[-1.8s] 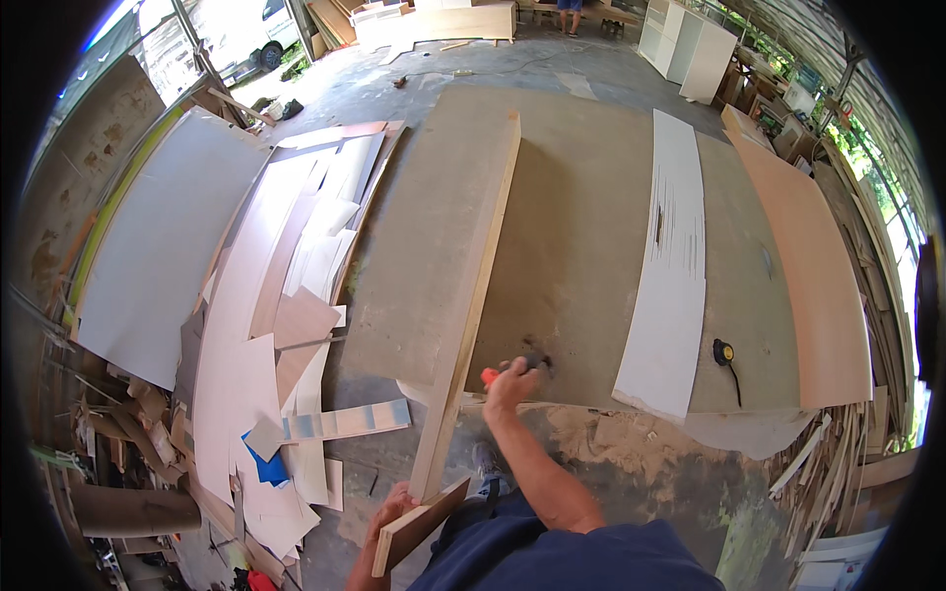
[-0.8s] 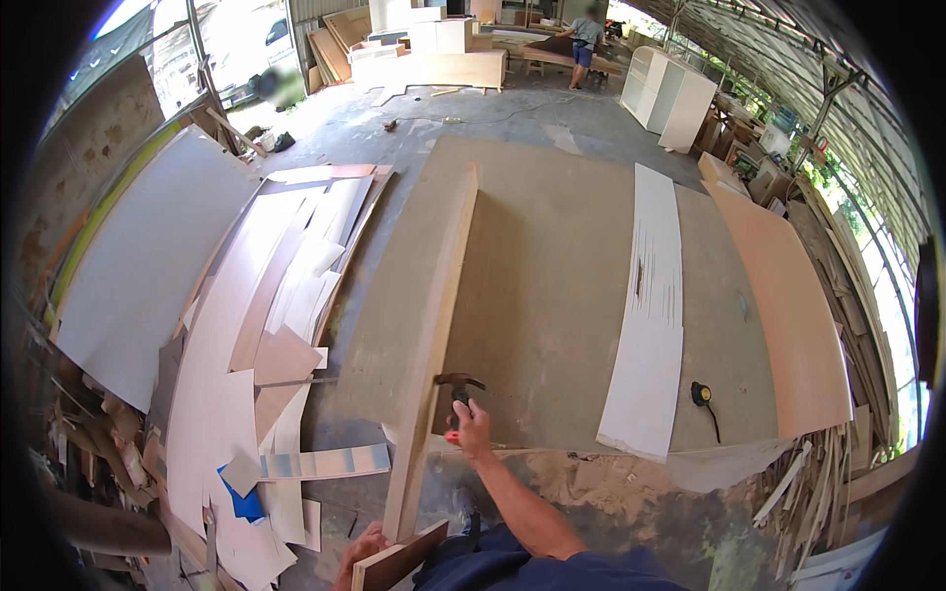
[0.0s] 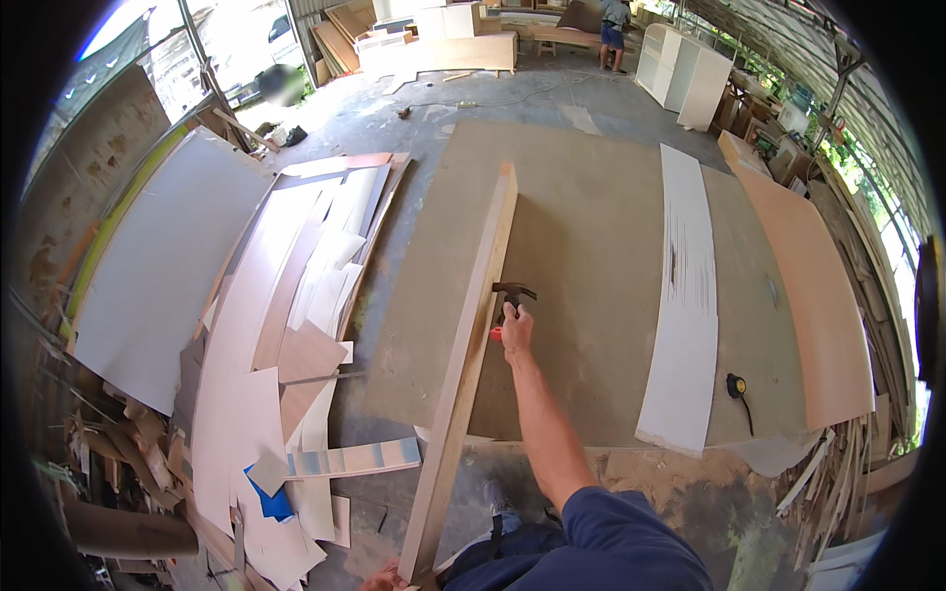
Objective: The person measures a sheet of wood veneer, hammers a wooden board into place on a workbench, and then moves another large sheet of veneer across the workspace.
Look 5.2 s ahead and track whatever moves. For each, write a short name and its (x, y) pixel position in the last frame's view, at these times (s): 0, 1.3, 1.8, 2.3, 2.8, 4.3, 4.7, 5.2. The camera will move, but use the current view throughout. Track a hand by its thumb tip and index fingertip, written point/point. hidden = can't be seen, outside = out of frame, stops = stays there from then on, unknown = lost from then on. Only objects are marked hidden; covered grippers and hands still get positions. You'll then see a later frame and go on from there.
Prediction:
claw hammer with black and red handle: (510, 306) (641, 435) (705, 464) (705, 456) (677, 429) (655, 409) (671, 397) (725, 375)
long speckled wooden board with crosspiece: (471, 337) (516, 300) (545, 295) (540, 283) (538, 281) (611, 288) (592, 294) (597, 279)
left hand: (393, 557)/(406, 556) (505, 474)/(470, 438) (545, 458)/(506, 425) (527, 444)/(496, 410) (526, 431)/(492, 395) (621, 420)/(598, 390) (628, 389)/(597, 378) (613, 376)/(578, 359)
right hand: (509, 303)/(507, 310) (643, 438)/(636, 438) (704, 470)/(701, 469) (703, 466)/(706, 458) (658, 436)/(677, 440) (645, 420)/(661, 415) (659, 407)/(664, 412) (715, 376)/(718, 381)

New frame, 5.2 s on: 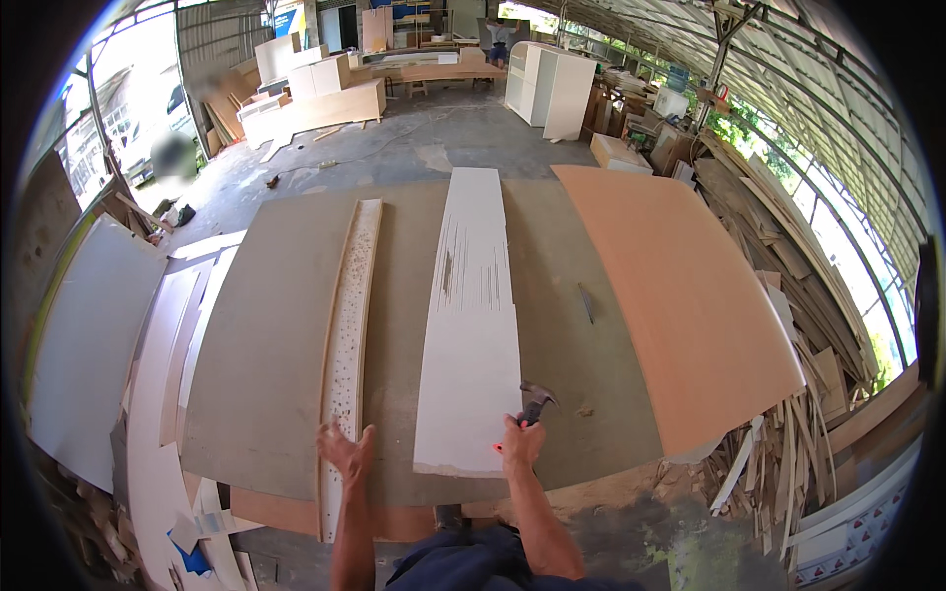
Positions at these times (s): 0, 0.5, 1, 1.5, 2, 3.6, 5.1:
claw hammer with black and red handle: (529, 414) (645, 446) (722, 442) (694, 396) (605, 427) (613, 432) (613, 432)
long speckled wooden board with crosspiece: (346, 337) (344, 342) (365, 347) (359, 345) (372, 346) (372, 333) (356, 336)
white scratched laminate strip: (471, 310) (561, 308) (673, 331) (667, 319) (676, 312) stops
yellow and black tape measure: (488, 436) (488, 436) (488, 436) (488, 436) (478, 436) (624, 310) (625, 309)
left hand: (369, 432)/(331, 418) (364, 465)/(314, 444) (383, 464)/(333, 446) (377, 468)/(326, 450) (472, 469)/(458, 430) (376, 332)/(380, 327) (372, 498)/(323, 482)
right hand: (508, 418)/(516, 423) (625, 443)/(633, 448) (707, 440)/(711, 443) (679, 398)/(694, 394) (601, 440)/(608, 416) (620, 316)/(620, 311) (619, 319)/(618, 314)

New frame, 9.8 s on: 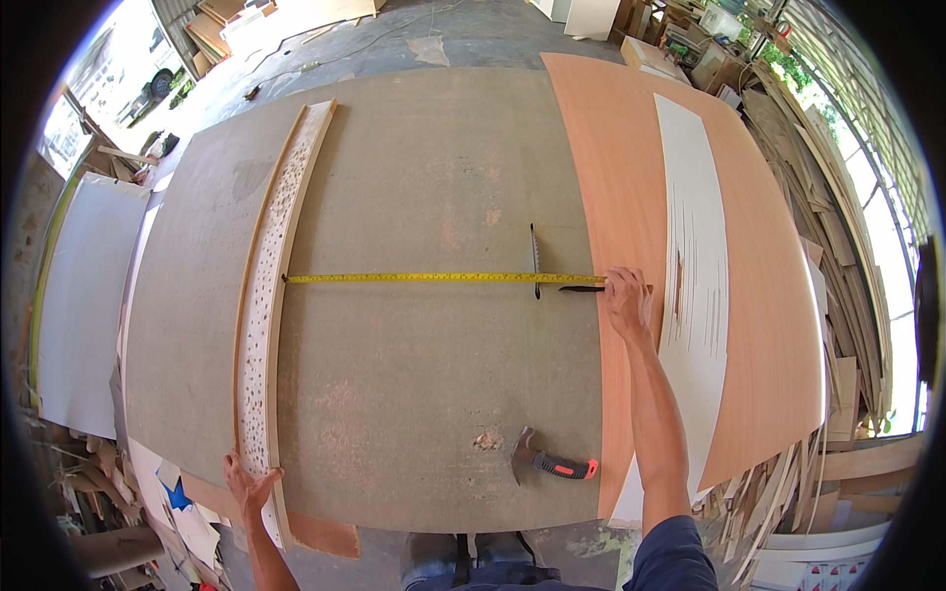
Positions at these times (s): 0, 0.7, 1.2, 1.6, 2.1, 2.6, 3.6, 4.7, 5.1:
yellow and black tape measure: (615, 282) (613, 281) (602, 281) (602, 282) (601, 281) (601, 281) stops
right hand: (609, 283)/(609, 276) (606, 284)/(605, 277) (598, 283)/(597, 277) (597, 282)/(596, 277) (596, 282)/(596, 278) (596, 282)/(594, 278) (589, 283)/(588, 278) stops

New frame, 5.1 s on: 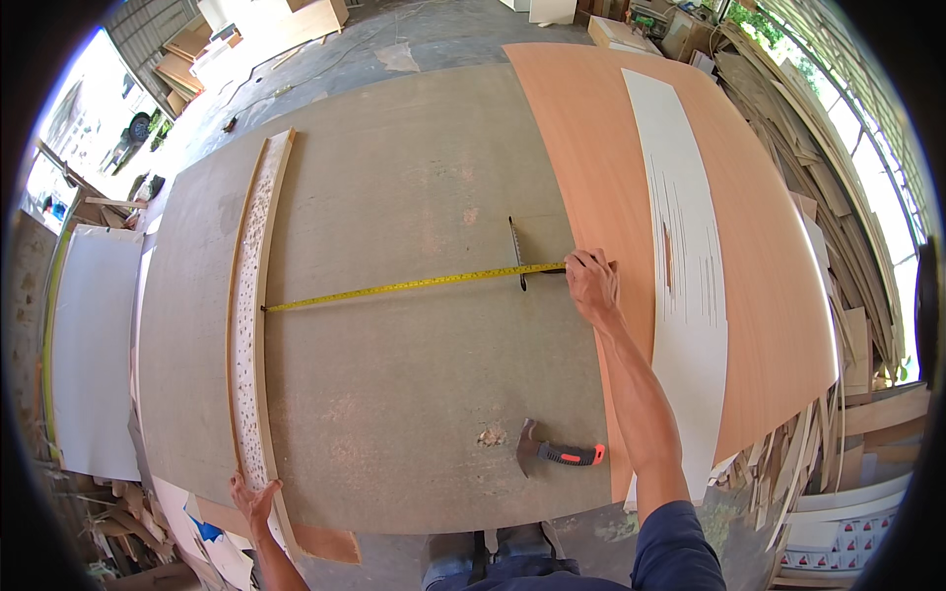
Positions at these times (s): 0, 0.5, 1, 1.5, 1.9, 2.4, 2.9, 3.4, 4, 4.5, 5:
claw hammer with black and red handle: (556, 452) (556, 452) (556, 452) (556, 452) (556, 452) (556, 452) (556, 452) (556, 452) (558, 430) (261, 470) (222, 450)
long speckled wooden board with crosspiece: (247, 318) (247, 316) (245, 316) (246, 316) (248, 317) (264, 317) (294, 309) (303, 312) (303, 338) (314, 341) (317, 327)
yellow and black tape measure: (578, 266) (578, 267) (576, 267) (576, 266) (576, 265) (588, 304) (383, 405) (248, 460) hidden hidden hidden
left hand: (275, 486)/(234, 474) (274, 486)/(233, 474) (273, 486)/(234, 474) (274, 485)/(235, 473) (276, 486)/(235, 474) (290, 473)/(248, 463) (322, 465)/(276, 453) (321, 466)/(273, 449) (271, 366)/(252, 353) (283, 353)/(256, 329) unknown
right hand: (571, 267)/(571, 262) (571, 269)/(570, 262) (569, 269)/(569, 263) (570, 270)/(569, 263) (569, 269)/(567, 262) (573, 310)/(574, 303) (240, 455)/(224, 446) (447, 427)/(451, 403) (580, 444)/(597, 435) (305, 481)/(320, 480) (272, 470)/(281, 461)

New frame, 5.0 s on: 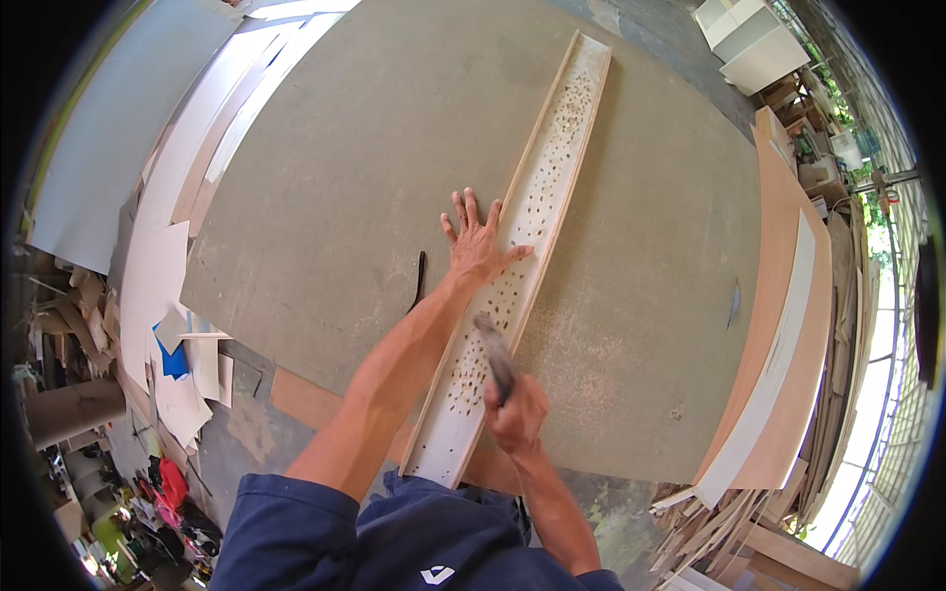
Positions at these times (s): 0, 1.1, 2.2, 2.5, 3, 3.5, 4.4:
claw hammer with black and red handle: (498, 359) (561, 297) (562, 262) (564, 209) (565, 119) (577, 94) (437, 268)
long speckled wooden board with crosspiece: (522, 251) (522, 251) (522, 251) (522, 251) (522, 251) (522, 251) (521, 207)
right hand: (494, 386)/(509, 378) (539, 320)/(552, 327) (536, 274)/(549, 280) (552, 232)/(560, 251) (562, 134)/(576, 153) (566, 119)/(577, 138) (414, 269)/(434, 266)

